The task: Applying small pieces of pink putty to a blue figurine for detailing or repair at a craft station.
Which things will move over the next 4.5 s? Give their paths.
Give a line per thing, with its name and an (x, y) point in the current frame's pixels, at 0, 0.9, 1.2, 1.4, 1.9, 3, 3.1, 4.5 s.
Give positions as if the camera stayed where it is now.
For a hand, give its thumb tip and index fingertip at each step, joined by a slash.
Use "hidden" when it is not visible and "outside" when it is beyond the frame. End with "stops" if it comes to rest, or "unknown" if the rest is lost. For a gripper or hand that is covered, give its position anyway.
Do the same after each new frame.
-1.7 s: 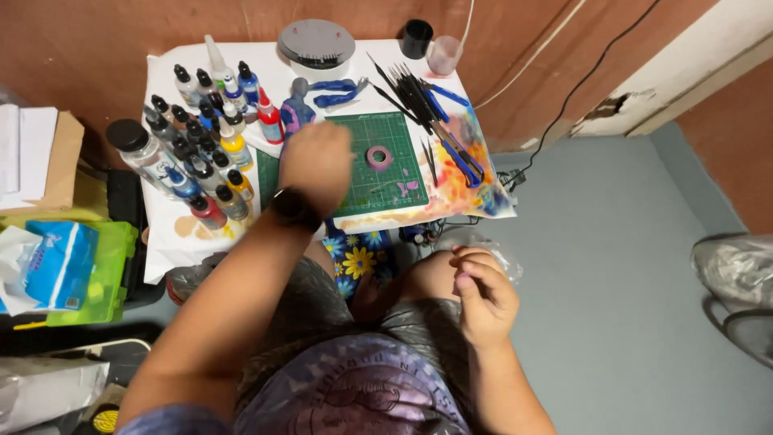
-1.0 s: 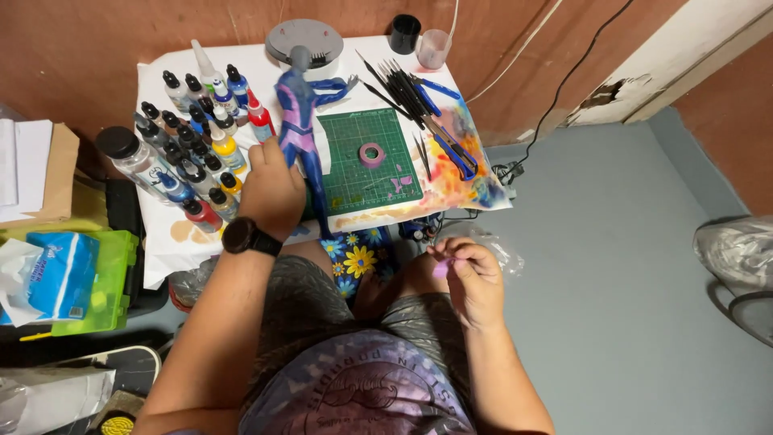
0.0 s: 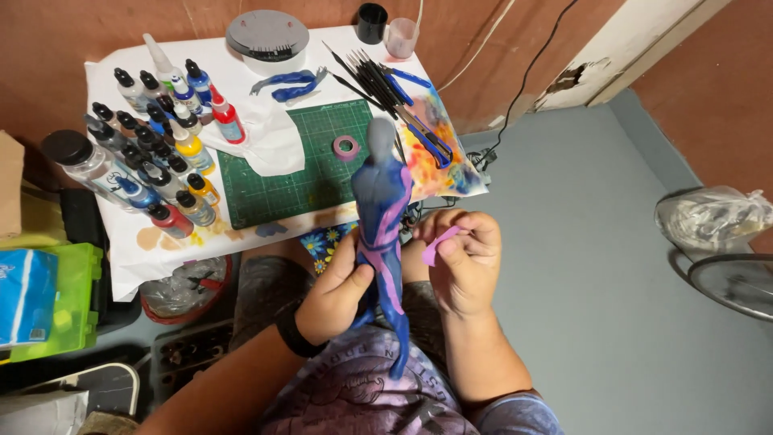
blue figurine: (378, 244) (355, 263) (355, 260) (368, 256) (372, 259) (372, 263) stops
pink tape strip: (438, 243) (441, 260) (440, 258) (420, 248) (405, 244) (400, 255) stops
left hand: (368, 263)/(368, 219) (340, 250)/(383, 252) (342, 246)/(382, 248) (365, 245)/(376, 221) (382, 261)/(377, 224) (384, 263)/(384, 237) (384, 262)/(384, 238) (387, 269)/(385, 243)
right hand: (441, 242)/(462, 220) (444, 261)/(462, 246) (442, 256)/(455, 249) (421, 245)/(434, 242) (399, 240)/(414, 237) (396, 246)/(400, 246) stops

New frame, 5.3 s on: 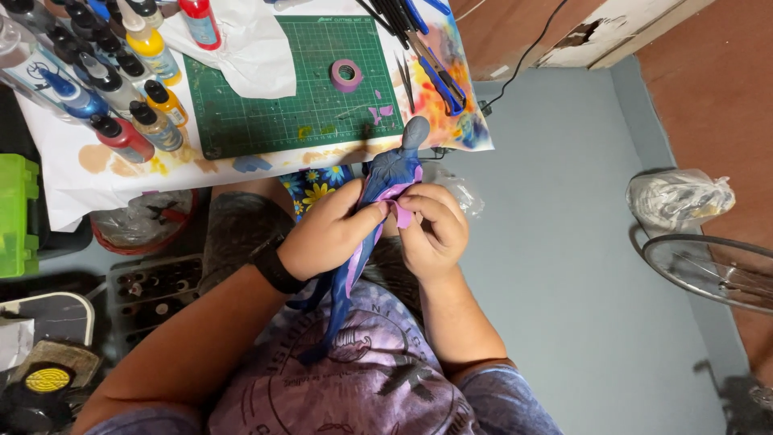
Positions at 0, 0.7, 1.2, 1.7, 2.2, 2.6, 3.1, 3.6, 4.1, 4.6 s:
blue figurine: (373, 215) (374, 205) (373, 203) (377, 206) (381, 203) (379, 199) (372, 194) (375, 191) stops
pink tape strip: (400, 211) (395, 185) (390, 176) (397, 175) (391, 178) (390, 164) hidden hidden hidden hidden
left hand: (384, 198)/(371, 208) (380, 182)/(387, 163) (381, 179)/(387, 157) (383, 187)/(390, 158) (380, 190)/(392, 185) (386, 158)/(389, 168) (389, 171)/(370, 164) (399, 193)/(363, 160) stops
right hand: (397, 203)/(401, 201) (397, 182)/(402, 179) (393, 176)/(399, 174) (405, 176)/(434, 174) (412, 163)/(423, 163) (408, 146)/(417, 146) (417, 163)/(427, 140) (403, 186)/(436, 146) (407, 188)/(436, 152) (407, 189)/(435, 154)

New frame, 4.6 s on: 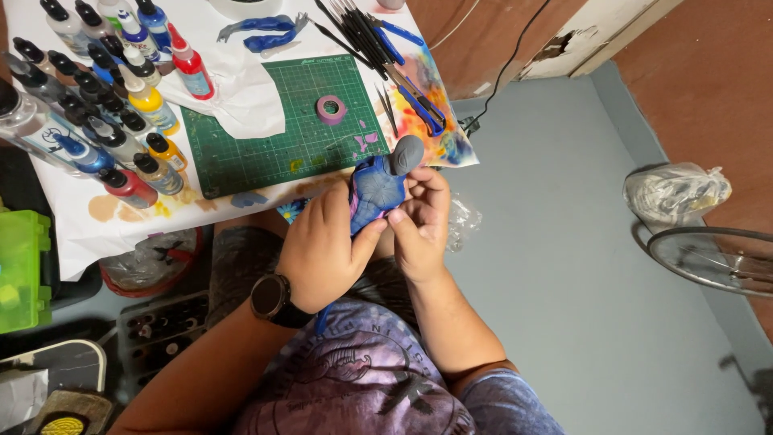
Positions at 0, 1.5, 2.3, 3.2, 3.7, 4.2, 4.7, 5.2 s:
blue figurine: (366, 213) (317, 202) (288, 146) (312, 95) stops
pink tape roll: (330, 109) (330, 109) (350, 105) (402, 165) (381, 181) (370, 170) (338, 170) (371, 212)
pink tape strip: hidden hidden hidden hidden hidden hidden (381, 180) (379, 198)
left hand: (390, 218)/(350, 191) (316, 174)/(329, 173) (297, 127)/(297, 120) (367, 133)/(374, 98) (377, 190)/(378, 166) (371, 190)/(364, 174) (346, 165)/(319, 179) (351, 193)/(344, 202)
right hand: (396, 211)/(419, 176) (388, 173)/(398, 154) (355, 122)/(357, 112) (403, 181)/(405, 174) (383, 184)/(382, 177) (386, 170)/(386, 164) (408, 188)/(408, 194) (382, 210)/(391, 172)

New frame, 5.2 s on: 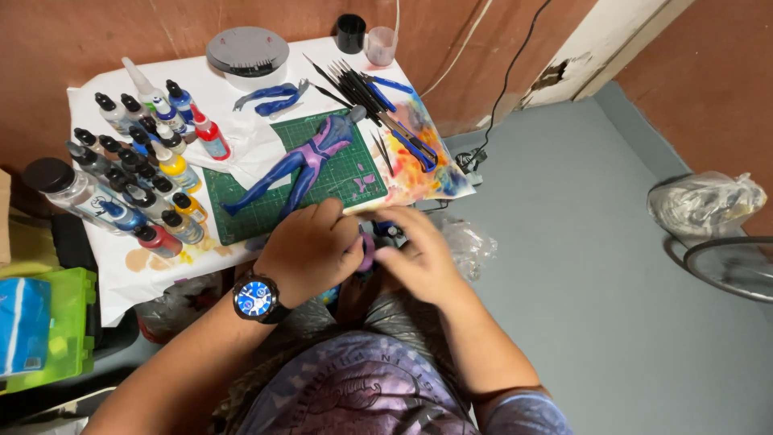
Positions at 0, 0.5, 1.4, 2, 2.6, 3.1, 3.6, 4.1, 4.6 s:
blue figurine: (309, 152) (309, 152) (312, 155) (340, 211) (367, 250) (370, 262) stops
pink tape roll: (364, 251) (350, 248) (365, 167) stops
pink tape strip: (371, 238) (371, 254) (424, 271) (428, 254) (416, 245) (403, 244) (401, 246) stops
left hand: (347, 235)/(339, 244) (364, 248)/(341, 253) (316, 157)/(309, 143) (350, 205)/(352, 173) (380, 242)/(385, 224) (397, 253)/(380, 210) (395, 262)/(380, 214) (385, 244)/(384, 215) (382, 241)/(389, 225)
right hand: (375, 248)/(380, 213) (375, 259)/(375, 257) (426, 273)/(434, 245) (434, 241)/(438, 231) (419, 234)/(430, 230) (397, 240)/(414, 240) (396, 239)/(410, 240) stops

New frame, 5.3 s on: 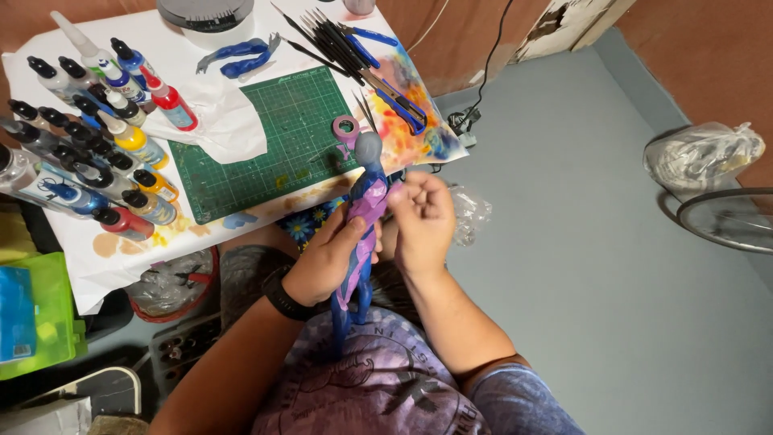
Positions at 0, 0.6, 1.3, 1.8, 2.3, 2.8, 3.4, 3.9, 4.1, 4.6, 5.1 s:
blue figurine: (361, 233) (365, 233) (370, 232) (364, 231) (281, 160) (284, 122) (269, 120) stops
pink tape roll: (345, 127) (345, 127) (345, 127) (345, 127) (345, 127) (347, 123) (361, 185) (349, 211) (350, 214) (329, 211) (352, 226)
pink tape strip: hidden hidden hidden hidden hidden hidden hidden hidden hidden (358, 213) (371, 228)
left hand: (363, 215)/(378, 229) (368, 210)/(380, 228) (368, 213)/(385, 211) (356, 208)/(381, 215) (288, 134)/(286, 128) (301, 119)/(278, 109) (352, 206)/(365, 167) (352, 228)/(343, 207) (353, 233)/(344, 221) (344, 220)/(321, 225) (329, 210)/(318, 221)
right hand: (385, 194)/(406, 175) (422, 181)/(420, 172) (378, 207)/(394, 187) (368, 214)/(396, 184) (369, 153)/(367, 146) (350, 139)/(352, 130) (366, 192)/(363, 184) (376, 220)/(392, 164) (369, 206)/(352, 188) (373, 208)/(375, 212) (383, 202)/(387, 169)

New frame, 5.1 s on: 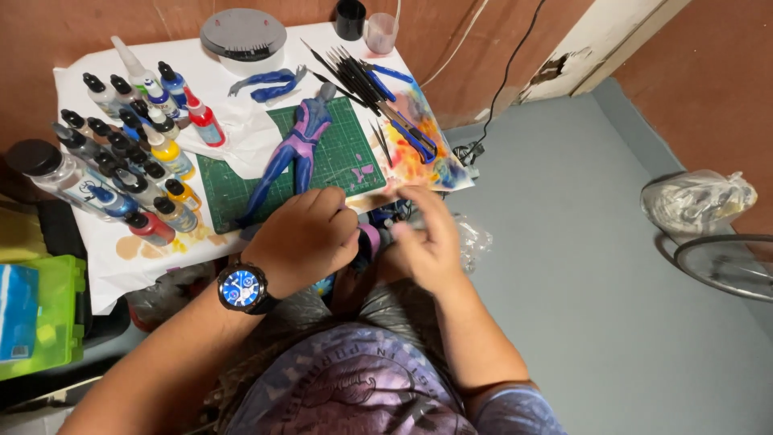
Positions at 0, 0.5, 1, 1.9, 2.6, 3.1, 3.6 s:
blue figurine: (298, 143) (298, 143) (298, 143) (316, 207) (359, 256) stops
pink tape roll: (367, 242) (310, 188) (354, 163) stops
pink tape strip: (384, 245) (395, 260) (407, 274) (413, 245) (389, 227) (370, 232) (368, 235)
left hand: (345, 225)/(336, 235) (321, 185)/(301, 194) (347, 158)/(337, 138) (294, 198)/(334, 194) (351, 246)/(373, 230) (340, 230)/(363, 214) (347, 233)/(381, 217)
right hand: (397, 221)/(403, 190) (374, 323)/(360, 308) (404, 274)/(400, 262) (420, 240)/(430, 222) (390, 223)/(403, 218) (369, 229)/(383, 227) (371, 230)/(375, 228)

